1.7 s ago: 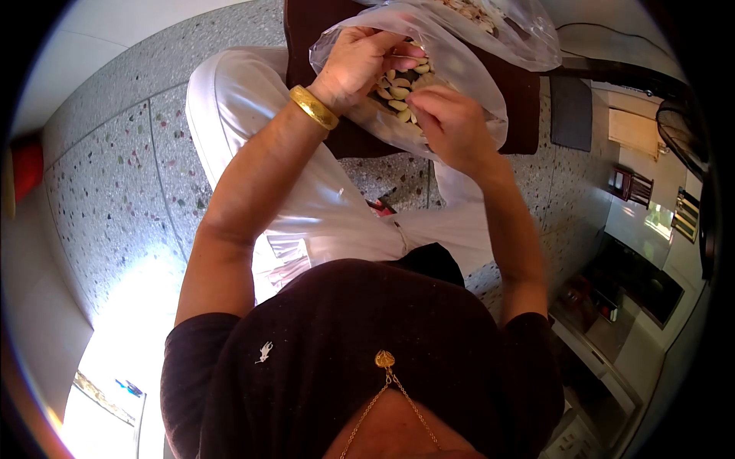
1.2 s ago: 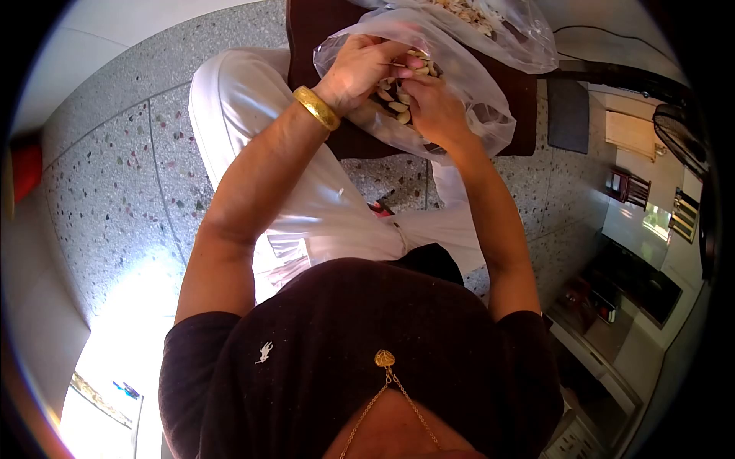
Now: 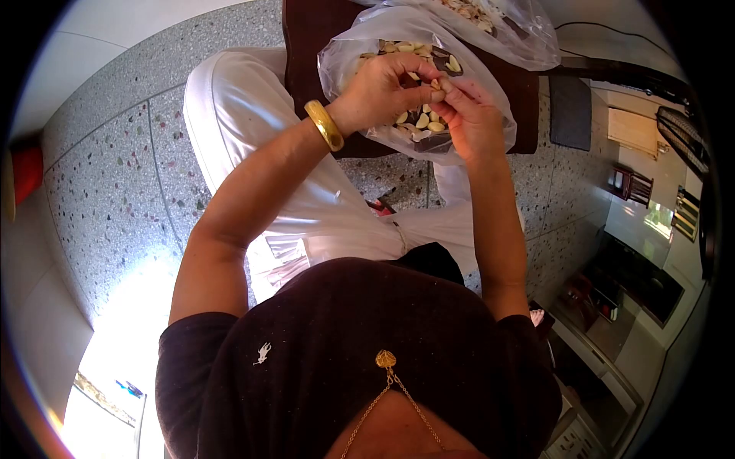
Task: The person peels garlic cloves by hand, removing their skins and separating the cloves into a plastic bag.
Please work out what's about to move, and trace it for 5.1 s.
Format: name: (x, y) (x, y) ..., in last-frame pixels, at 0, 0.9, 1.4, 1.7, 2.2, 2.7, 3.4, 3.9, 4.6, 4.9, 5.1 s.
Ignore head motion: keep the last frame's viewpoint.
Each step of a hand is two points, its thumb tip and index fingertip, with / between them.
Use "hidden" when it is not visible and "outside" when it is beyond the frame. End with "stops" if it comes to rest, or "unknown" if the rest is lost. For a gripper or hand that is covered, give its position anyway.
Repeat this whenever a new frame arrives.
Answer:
left hand: (433, 94)/(438, 80) (437, 97)/(438, 80) (437, 95)/(445, 85) (438, 94)/(447, 83) (435, 96)/(436, 89) (438, 90)/(437, 87) (426, 75)/(437, 75) (436, 102)/(436, 94) (436, 101)/(430, 96) (436, 96)/(430, 90) (436, 97)/(428, 89)
right hand: (450, 82)/(439, 77) (451, 86)/(448, 83) (448, 91)/(444, 91) (450, 86)/(443, 82) (449, 89)/(447, 91) (447, 98)/(454, 100) (457, 98)/(457, 102) (450, 86)/(449, 87) (446, 92)/(442, 90) stops

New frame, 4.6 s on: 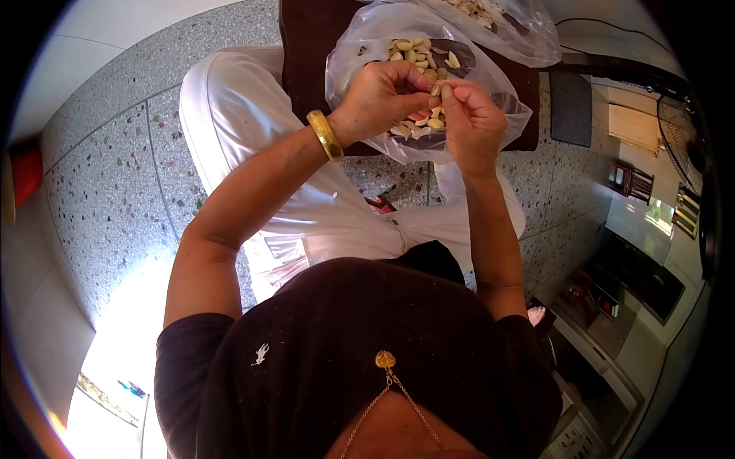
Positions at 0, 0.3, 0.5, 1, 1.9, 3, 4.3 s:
small garlic clove: (436, 90) (437, 85) (437, 86) (437, 85) (425, 66) (438, 82) (436, 91)
left hand: (435, 99)/(429, 93) (435, 94)/(429, 87) (435, 95)/(427, 87) (433, 97)/(437, 83) (428, 77)/(430, 67) (434, 90)/(439, 84) (434, 101)/(442, 93)
right hand: (445, 90)/(441, 88) (447, 89)/(444, 85) (446, 91)/(444, 86) (452, 96)/(452, 95) (455, 92)/(460, 92) (452, 85)/(454, 82) (447, 95)/(449, 98)

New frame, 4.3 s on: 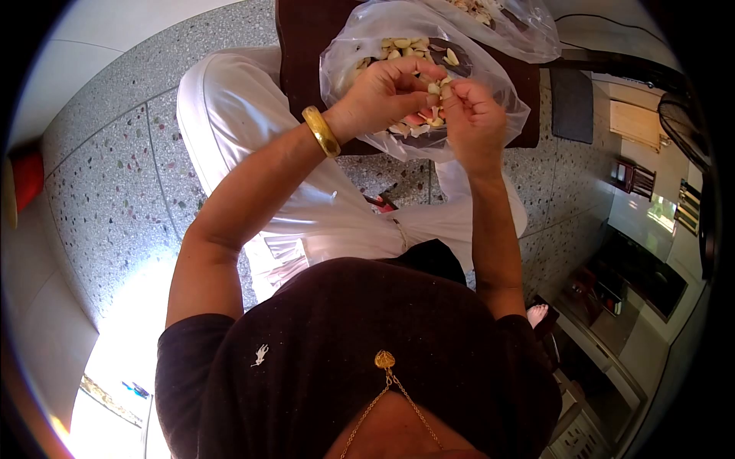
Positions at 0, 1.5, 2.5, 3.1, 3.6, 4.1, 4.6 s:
left hand: (432, 99)/(440, 90) (423, 77)/(427, 73) (429, 81)/(442, 75) (435, 91)/(451, 84) (429, 81)/(446, 78) (431, 83)/(445, 80) (430, 82)/(445, 84)
right hand: (445, 92)/(447, 95) (445, 88)/(445, 91) (449, 98)/(453, 94) (470, 94)/(469, 92) (479, 91)/(476, 85) (448, 100)/(454, 91) (449, 102)/(452, 99)

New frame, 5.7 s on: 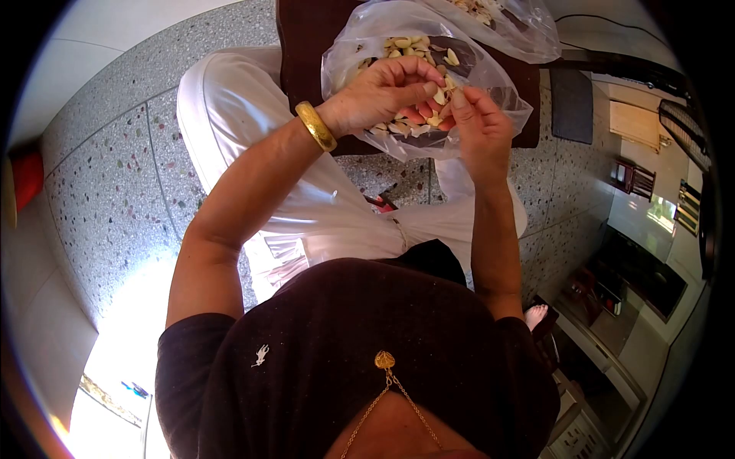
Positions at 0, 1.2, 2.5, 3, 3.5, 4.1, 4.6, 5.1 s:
left hand: (434, 90)/(442, 88) (363, 103)/(366, 96) (428, 100)/(432, 90) (433, 101)/(443, 89) (432, 100)/(427, 88) (428, 99)/(424, 89) (428, 97)/(421, 82) (436, 97)/(424, 88)
right hand: (454, 99)/(448, 93) (439, 109)/(434, 95) (467, 85)/(458, 95) (456, 82)/(437, 90) (453, 80)/(431, 84) (461, 83)/(455, 88) (449, 89)/(447, 87) (453, 92)/(447, 90)

